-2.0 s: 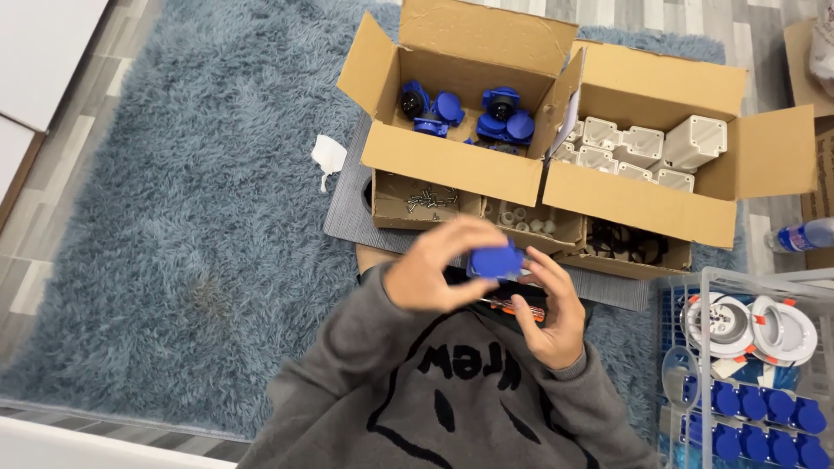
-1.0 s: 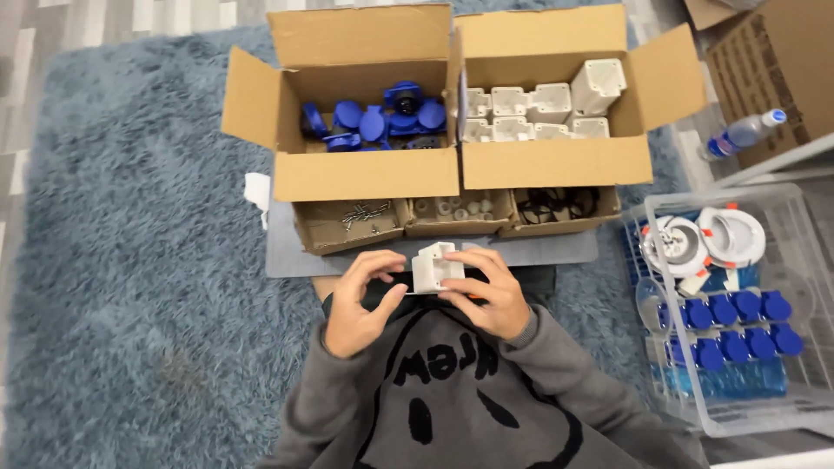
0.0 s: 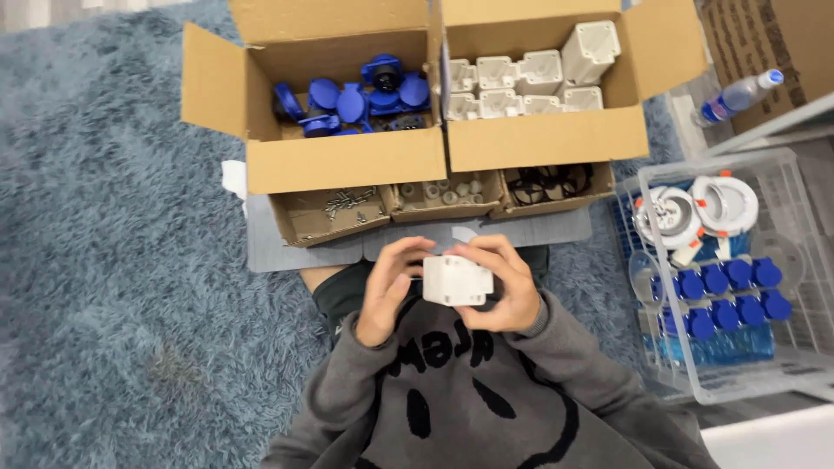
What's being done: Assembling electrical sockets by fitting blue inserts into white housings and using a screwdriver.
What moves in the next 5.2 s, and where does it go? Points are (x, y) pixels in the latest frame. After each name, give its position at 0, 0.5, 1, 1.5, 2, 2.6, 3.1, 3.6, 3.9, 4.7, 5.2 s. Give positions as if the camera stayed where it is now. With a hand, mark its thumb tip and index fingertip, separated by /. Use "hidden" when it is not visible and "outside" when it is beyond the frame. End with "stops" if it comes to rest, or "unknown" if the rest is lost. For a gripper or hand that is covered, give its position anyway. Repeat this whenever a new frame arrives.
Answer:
left hand: (408, 278)/(422, 238) (445, 308)/(435, 254) (437, 301)/(438, 247) (452, 315)/(444, 264) (450, 311)/(439, 251) (450, 308)/(431, 244) (454, 315)/(445, 270) (451, 307)/(439, 264) (453, 313)/(432, 251) (446, 301)/(433, 247) (453, 314)/(443, 273)
right hand: (452, 300)/(459, 249) (471, 314)/(465, 231) (457, 305)/(453, 272) (471, 286)/(460, 240) (462, 312)/(459, 251) (459, 301)/(460, 250) (471, 289)/(464, 234) (463, 311)/(456, 245) (464, 302)/(455, 256) (463, 303)/(464, 245) (478, 280)/(468, 230)

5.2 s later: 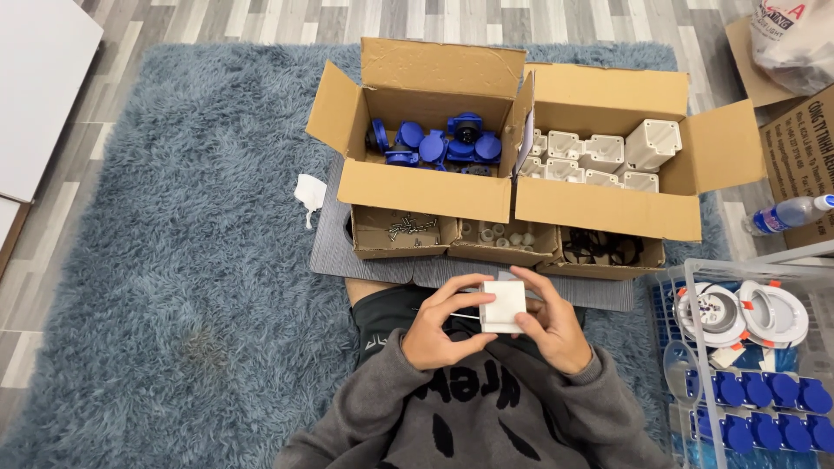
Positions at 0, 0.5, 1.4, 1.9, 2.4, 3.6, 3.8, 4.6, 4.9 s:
white socket housing: (503, 306) (498, 306) (494, 308) (630, 175) (647, 167) (663, 181) stops
assembled blue and white socket: (821, 431) (821, 431) (821, 431) (821, 431) (821, 431) (812, 434) (809, 439) (501, 306) (458, 293)
left hand: (496, 336)/(496, 294) (491, 328)/(485, 276) (495, 331)/(485, 275) (498, 327)/(500, 292) (495, 325)/(501, 300) (491, 306)/(494, 292) (491, 303)/(493, 290) (499, 323)/(499, 278) (477, 296)/(480, 271)
right hand: (520, 314)/(517, 268) (499, 332)/(502, 288) (506, 327)/(510, 278) (637, 187)/(661, 157) (627, 168)/(669, 149) (807, 426)/(832, 425) (803, 432)/(825, 430) (560, 318)/(558, 285) (498, 301)/(489, 271)

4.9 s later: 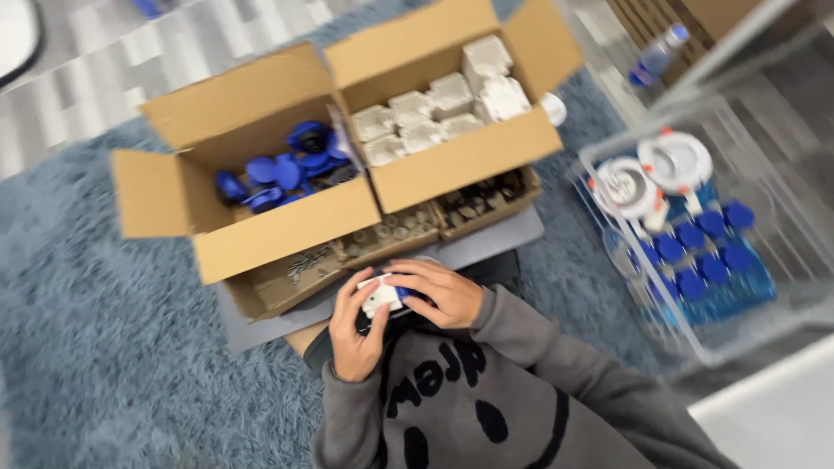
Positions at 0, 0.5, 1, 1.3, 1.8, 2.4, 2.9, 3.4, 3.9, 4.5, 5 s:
assembled blue and white socket: (384, 296) (392, 293) (391, 297) (392, 299) (392, 298) (392, 298) (390, 300) (388, 298) (400, 297) (399, 300) (403, 303)
orange-handled screwdriver: (397, 329) (397, 329) (397, 329) (397, 329) (397, 329) (397, 329) (397, 329) (397, 329) (397, 329) (397, 329) (436, 320)
left hand: (387, 302)/(379, 279) (379, 302)/(381, 286) (391, 300)/(370, 303) (377, 307)/(378, 292) (373, 308)/(374, 291) (376, 307)/(370, 295) (375, 307)/(370, 293) (357, 298)/(349, 311) (354, 267)/(355, 273) (403, 314)/(389, 295) (411, 310)/(396, 294)
right hand: (406, 298)/(384, 277) (403, 309)/(388, 280) (404, 310)/(389, 283) (404, 311)/(388, 284) (404, 309)/(390, 282) (404, 310)/(389, 283) (402, 311)/(388, 284) (402, 312)/(388, 283) (402, 316)/(389, 286) (421, 317)/(419, 295) (456, 321)/(446, 311)

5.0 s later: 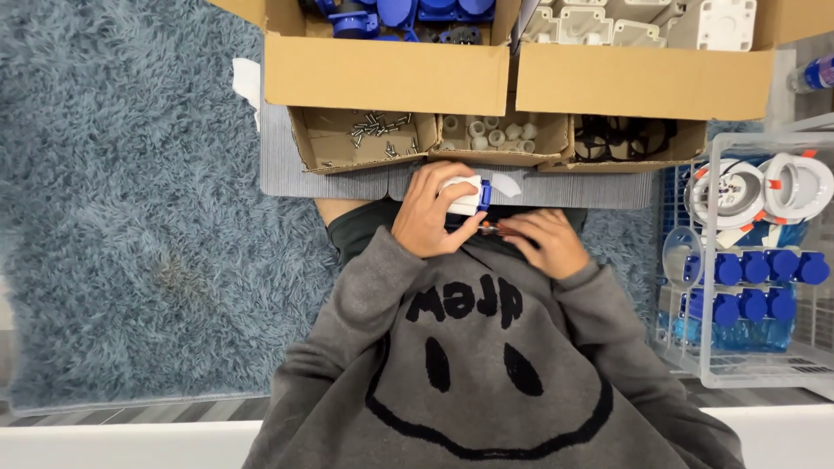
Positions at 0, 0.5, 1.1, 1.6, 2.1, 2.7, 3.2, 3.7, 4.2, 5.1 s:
orange-handled screwdriver: (495, 229) (597, 223) (584, 220) (578, 215) (575, 214) (577, 212) stops
right hand: (509, 237)/(506, 223) (659, 227)/(657, 217) (639, 220)/(629, 214) (614, 237)/(627, 215) (610, 232)/(623, 210) (612, 226)/(624, 202) (613, 227)/(625, 206) (612, 227)/(623, 209) (617, 227)/(628, 209) (621, 224)/(628, 209)

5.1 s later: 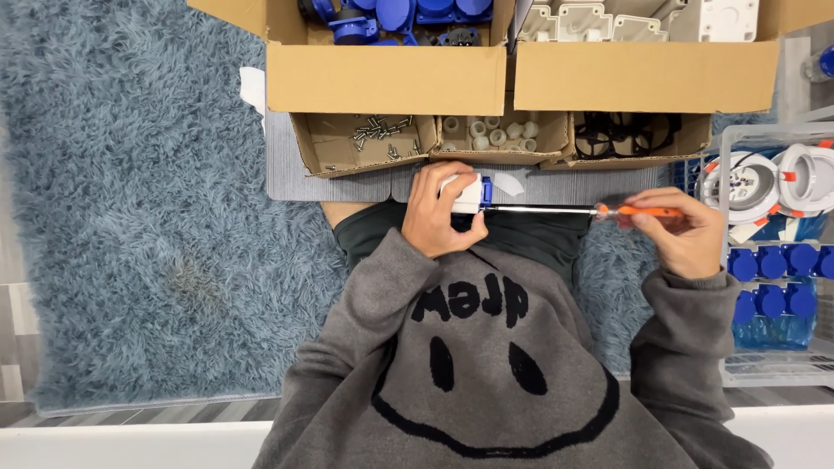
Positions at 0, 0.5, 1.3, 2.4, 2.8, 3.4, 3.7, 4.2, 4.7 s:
orange-handled screwdriver: (592, 210) (594, 210) (607, 216) (612, 212) (598, 216) (593, 218) (591, 220) stops
left hand: (478, 210)/(473, 175) (481, 210)/(473, 175) (487, 207)/(491, 201) (469, 212)/(481, 179) (470, 209)/(483, 183) (494, 218)/(490, 183) (493, 219)/(490, 185) (488, 215)/(490, 186) (484, 212)/(490, 186)
right hand: (634, 220)/(641, 205) (635, 220)/(644, 206) (655, 230)/(664, 216) (675, 223)/(679, 212) (655, 223)/(658, 212) (657, 210)/(635, 215) (643, 216)/(631, 221) (633, 227)/(627, 208) (633, 225)/(630, 209)

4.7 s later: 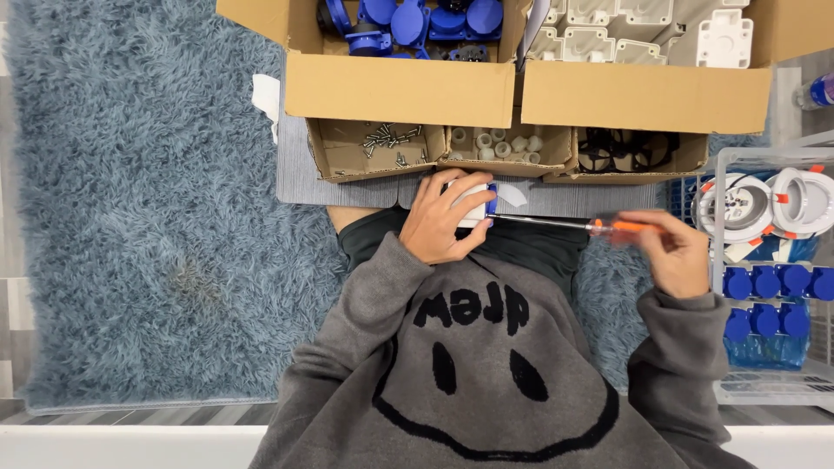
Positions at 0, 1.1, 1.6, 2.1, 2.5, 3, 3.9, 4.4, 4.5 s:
orange-handled screwdriver: (586, 225) (584, 229) (587, 228) (588, 229) (589, 225) (591, 226) (607, 223) stops
left hand: (486, 220)/(493, 194) (480, 220)/(490, 194) (480, 221)/(490, 196) (481, 221)/(490, 195) (481, 220)/(491, 194) (484, 220)/(492, 195) (429, 164)/(418, 168) (488, 227)/(475, 174) (488, 226)/(480, 177)
right hand: (631, 237)/(627, 221) (637, 218)/(627, 213) (632, 224)/(628, 219) (631, 227)/(627, 222) (620, 245)/(629, 221) (627, 239)/(633, 223) (648, 244)/(657, 226) (668, 235)/(668, 222) (668, 235)/(670, 221)

